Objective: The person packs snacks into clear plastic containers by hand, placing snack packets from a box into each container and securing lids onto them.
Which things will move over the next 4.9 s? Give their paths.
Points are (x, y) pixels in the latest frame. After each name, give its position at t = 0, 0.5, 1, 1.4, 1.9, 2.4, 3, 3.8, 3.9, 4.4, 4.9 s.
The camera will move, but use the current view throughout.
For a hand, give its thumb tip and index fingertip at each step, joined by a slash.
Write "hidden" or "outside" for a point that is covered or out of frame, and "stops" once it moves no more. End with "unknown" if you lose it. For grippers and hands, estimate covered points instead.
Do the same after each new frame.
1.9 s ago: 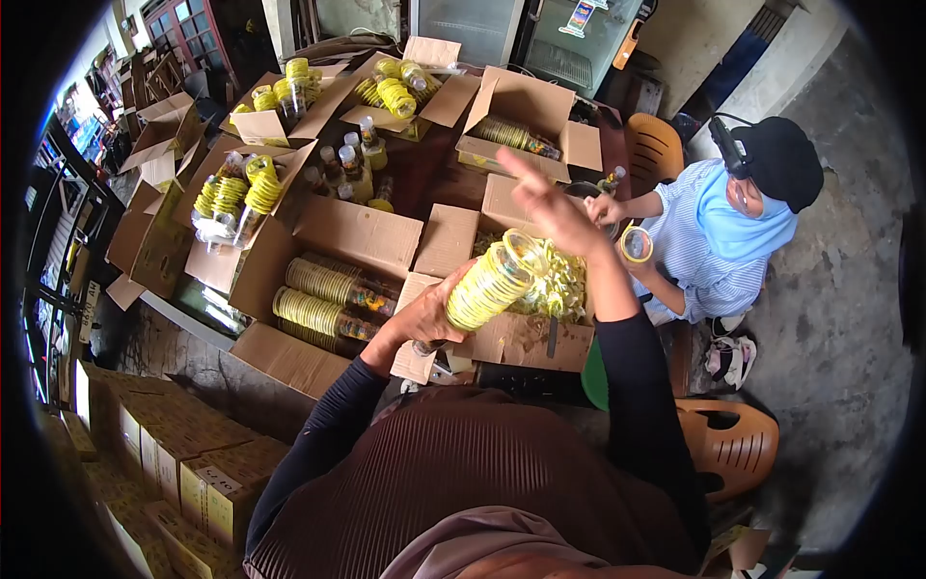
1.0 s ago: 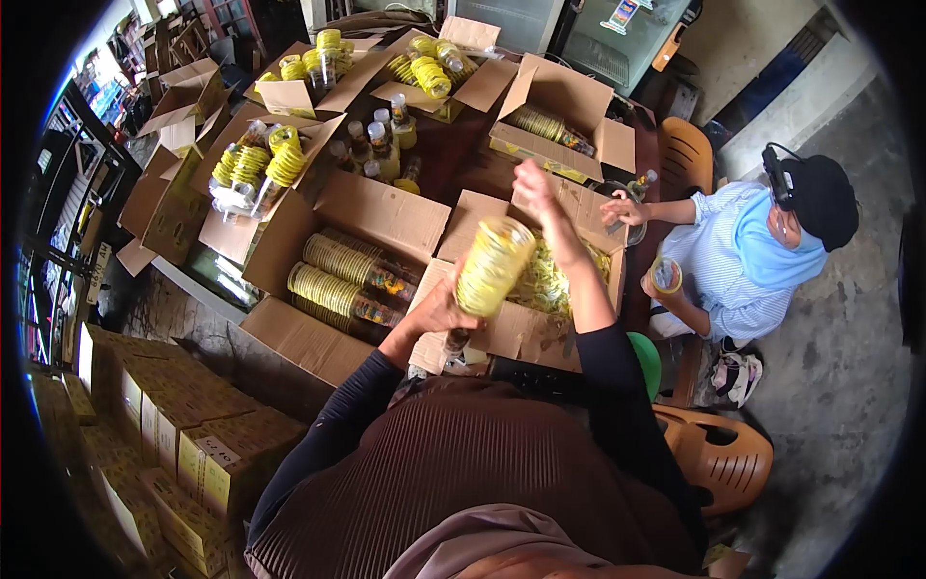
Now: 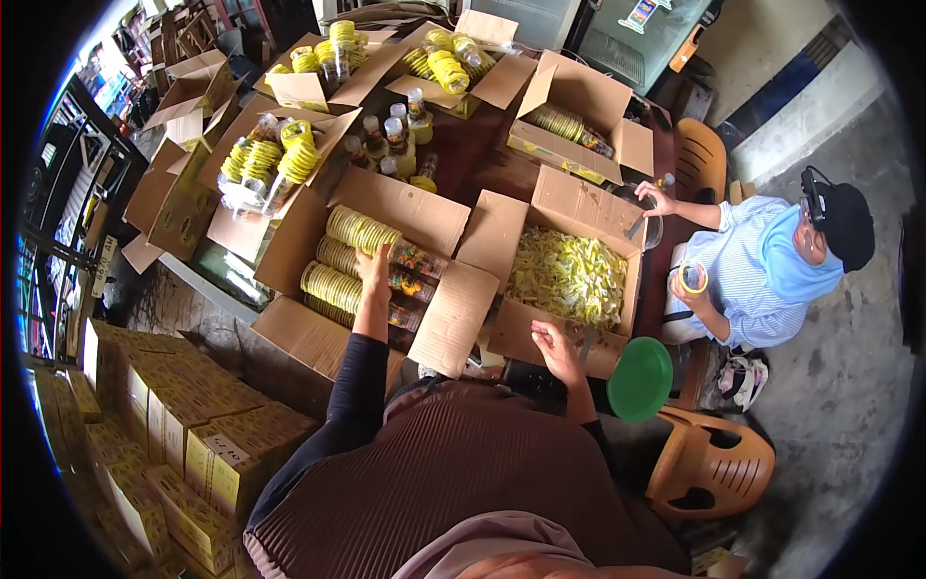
short stack of yellow-rimmed plastic cups: hidden hidden hidden hidden hidden hidden (382, 163) (389, 172) (391, 171) (391, 163) (395, 141)
left hand: (388, 240)/(354, 242) (396, 250)/(381, 225) (403, 272)/(390, 251) (444, 305)/(438, 286) (446, 329)/(437, 314) (425, 222)/(419, 208) (388, 160)/(380, 141) (393, 166)/(384, 150) (395, 166)/(386, 150) (387, 154)/(376, 138) (372, 142)/(355, 133)
right hand: (534, 331)/(533, 320) (526, 343)/(528, 332) (544, 350)/(547, 338) (579, 359)/(582, 346) (569, 356)/(568, 342) (497, 384)/(503, 361) (497, 368)/(500, 364) (484, 372)/(485, 366) (482, 362)/(485, 355) (479, 360)/(478, 362) (503, 384)/(504, 374)

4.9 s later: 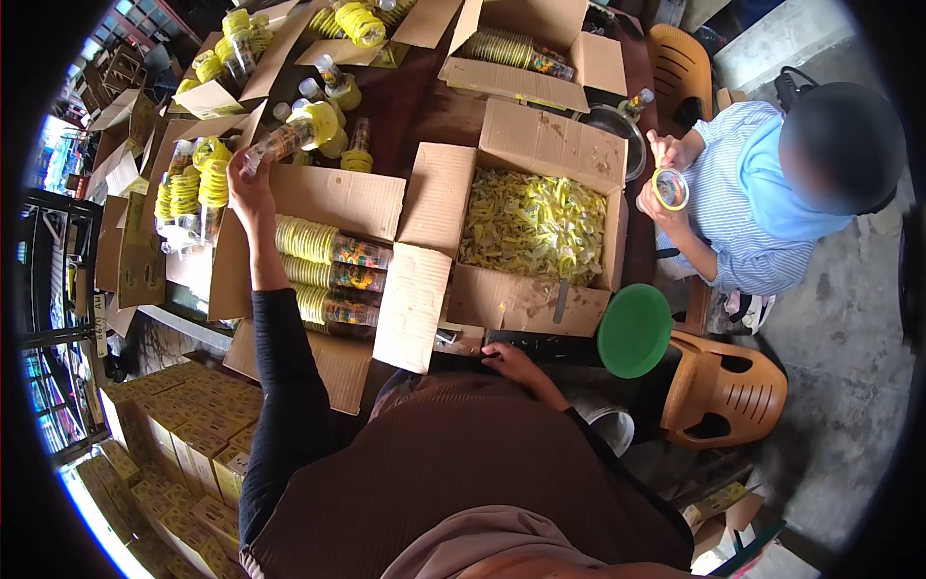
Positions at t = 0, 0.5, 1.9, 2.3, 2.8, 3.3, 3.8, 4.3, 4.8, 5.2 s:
short stack of yellow-rimmed plastic cups: (292, 138) (401, 190) (520, 265) (525, 265) (502, 237) (501, 241) (513, 251) stops
clear plastic cup with yellow rim: hidden hidden hidden (575, 262) (640, 311) (635, 328) (606, 313) (550, 302) (531, 323) (530, 343)
left hand: (266, 150)/(247, 145) (359, 216)/(351, 202) (523, 319)/(502, 265) (543, 293)/(525, 242) (513, 257)/(497, 213) (507, 259)/(500, 216) (510, 252)/(522, 224) (537, 319)/(541, 271) (537, 357)/(527, 294) (531, 374)/(542, 334)
right hand: (482, 358)/(482, 345) (538, 310)/(538, 295) (551, 274)/(556, 254) (576, 279)/(583, 268) (662, 309)/(648, 308) (653, 338)/(642, 336) (621, 319)/(621, 322) (584, 301)/(587, 294) (545, 309)/(553, 303) (535, 328)/(545, 318)

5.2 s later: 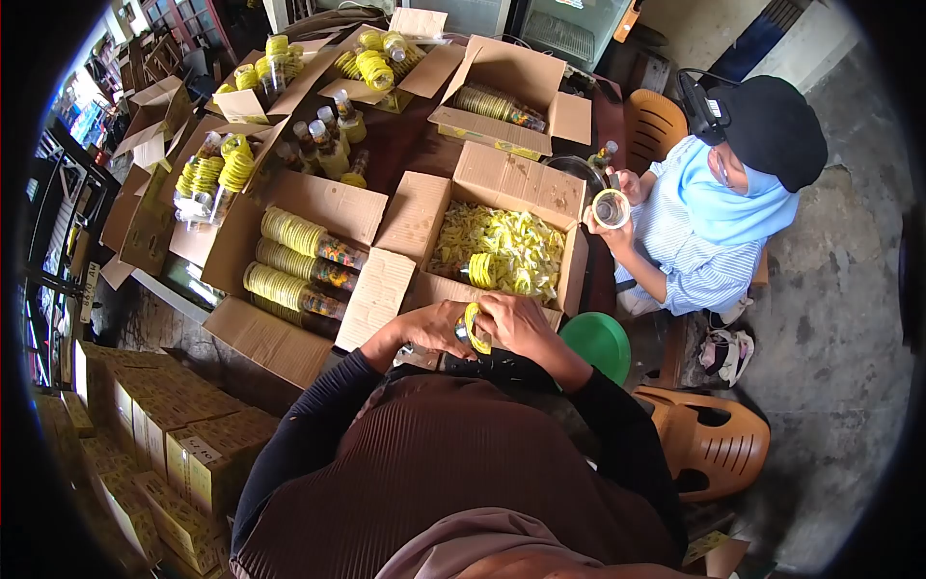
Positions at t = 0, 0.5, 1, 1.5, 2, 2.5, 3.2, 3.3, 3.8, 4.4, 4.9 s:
clear plastic cup with yellow rim: (470, 327) (458, 327) (423, 297) (439, 287) (450, 299) (459, 315) (460, 321) (456, 319) (466, 336) (459, 353) (432, 306)
left hand: (470, 356)/(483, 322) (453, 357)/(469, 325) (433, 303)/(419, 277) (441, 302)/(432, 259) (454, 332)/(458, 280) (455, 336)/(465, 314) (469, 339)/(461, 311) (472, 338)/(461, 308) (487, 356)/(469, 328) (481, 370)/(462, 342) (458, 320)/(440, 301)
right hand: (474, 312)/(486, 307) (470, 300)/(472, 312) (536, 254)/(532, 268) (501, 258)/(517, 254) (468, 286)/(470, 279) (466, 287)/(472, 296) (509, 286)/(514, 293) (523, 293)/(532, 297) (542, 303)/(535, 298) (526, 323)/(543, 303) (512, 314)/(532, 298)

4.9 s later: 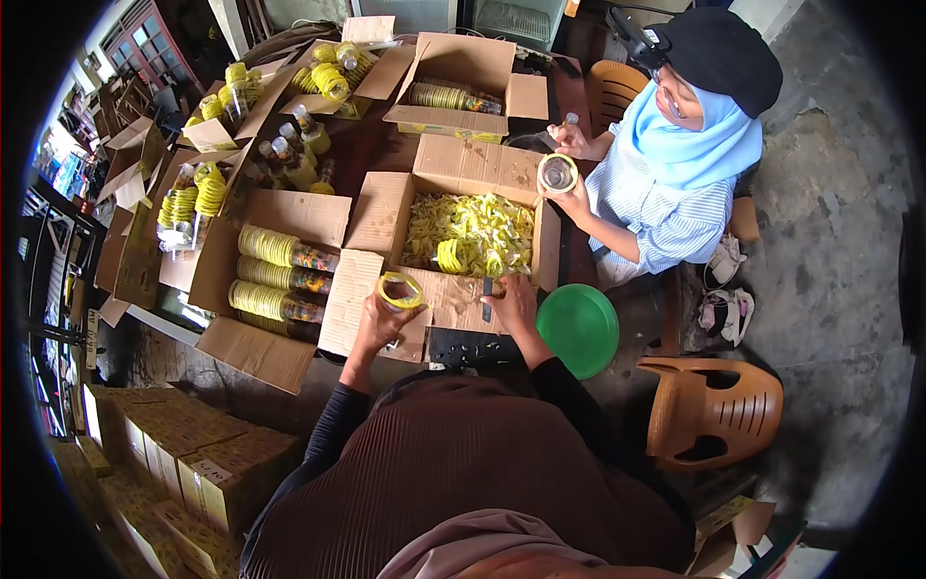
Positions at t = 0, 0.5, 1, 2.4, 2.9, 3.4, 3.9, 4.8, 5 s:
clear plastic cup with yellow rim: (398, 294) (391, 285) (422, 267) (426, 260) (425, 269) (443, 274) (436, 277) stops
small metal blade: (486, 300) (500, 292) (488, 276) (445, 263) (456, 260) (456, 246) (442, 247) (441, 256) (449, 256)
left hand: (424, 305)/(405, 289) (414, 296)/(398, 280) (434, 286)/(412, 243) (426, 280)/(413, 248) (429, 286)/(432, 260) (436, 292)/(439, 243) (428, 298)/(435, 248) (421, 301)/(439, 264) (428, 296)/(441, 253)
right hand: (486, 295)/(503, 277) (497, 285)/(507, 275) (491, 285)/(492, 269) (462, 274)/(458, 265) (470, 268)/(467, 258) (481, 247)/(468, 241) (467, 239)/(452, 236) (462, 248)/(451, 248) (471, 248)/(461, 249)

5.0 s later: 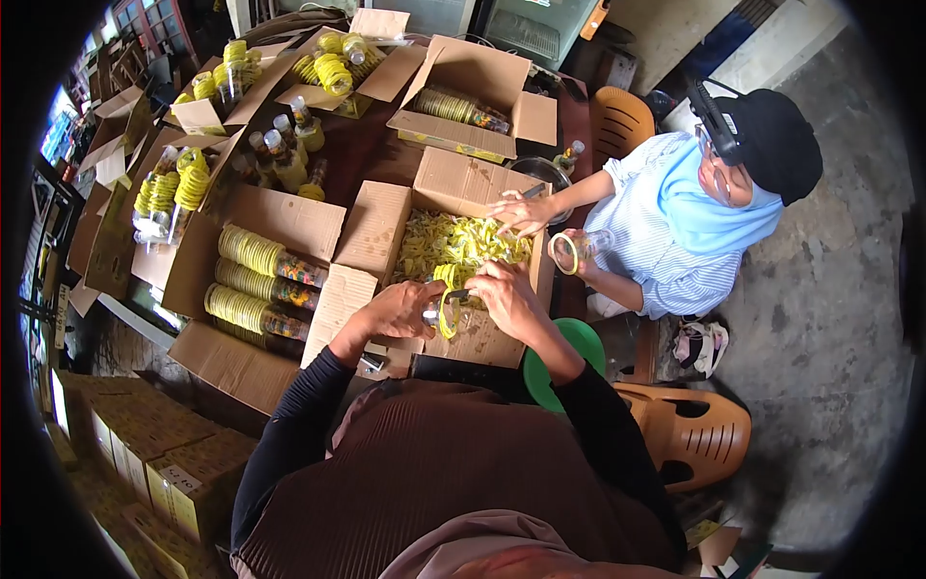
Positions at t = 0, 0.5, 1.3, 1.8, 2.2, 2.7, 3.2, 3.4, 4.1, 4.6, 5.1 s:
clear plastic cup with yellow rim: (440, 314) (442, 303) (440, 268) (430, 279) (438, 287) (438, 287) (431, 284) (432, 289) (440, 295) (435, 296) (442, 306)
small metal blade: (457, 294) (456, 280) (482, 269) (467, 310) (460, 310) (458, 307) (454, 306) (451, 308) (458, 309) (459, 303) (455, 322)
left hand: (427, 330)/(444, 286) (429, 322)/(448, 277) (433, 295)/(415, 245) (429, 288)/(426, 251) (435, 292)/(431, 261) (434, 297)/(430, 263) (431, 298)/(428, 269) (430, 304)/(423, 280) (431, 314)/(426, 290) (435, 314)/(425, 281) (440, 322)/(433, 286)
right hand: (480, 287)/(468, 287) (478, 274)/(467, 273) (494, 279)/(496, 272) (476, 314)/(476, 302) (470, 324)/(467, 314) (467, 318)/(466, 307) (461, 309)/(463, 302) (462, 317)/(462, 310) (461, 318)/(463, 313) (462, 312)/(464, 309) (464, 327)/(466, 320)

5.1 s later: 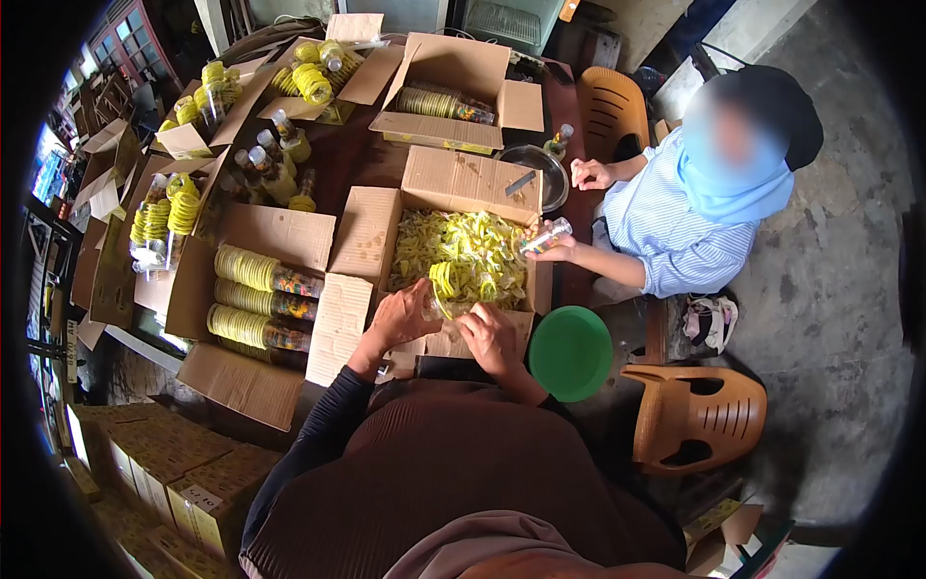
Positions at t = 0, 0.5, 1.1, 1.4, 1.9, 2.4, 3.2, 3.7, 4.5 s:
clear plastic cup with yellow rim: (438, 305) (436, 300) (428, 309) (435, 309) (441, 310) (431, 308) (455, 303) (460, 317) (467, 342)
small metal blade: (453, 320) (459, 310) (457, 315) (463, 314) (463, 322) (463, 304) (481, 321) (484, 332) (506, 321)
left hand: (438, 321)/(428, 286) (442, 323)/(439, 285) (435, 321)/(441, 292) (442, 319)/(444, 278) (450, 327)/(445, 290) (437, 309)/(442, 303) (456, 323)/(446, 283) (463, 337)/(458, 309) (472, 366)/(471, 333)
right hand: (462, 324)/(463, 318) (469, 314)/(472, 311) (466, 317)/(468, 315) (468, 314)/(471, 312) (471, 321)/(471, 318) (468, 310)/(470, 307) (489, 324)/(489, 319) (488, 337)/(488, 332) (517, 322)/(518, 317)

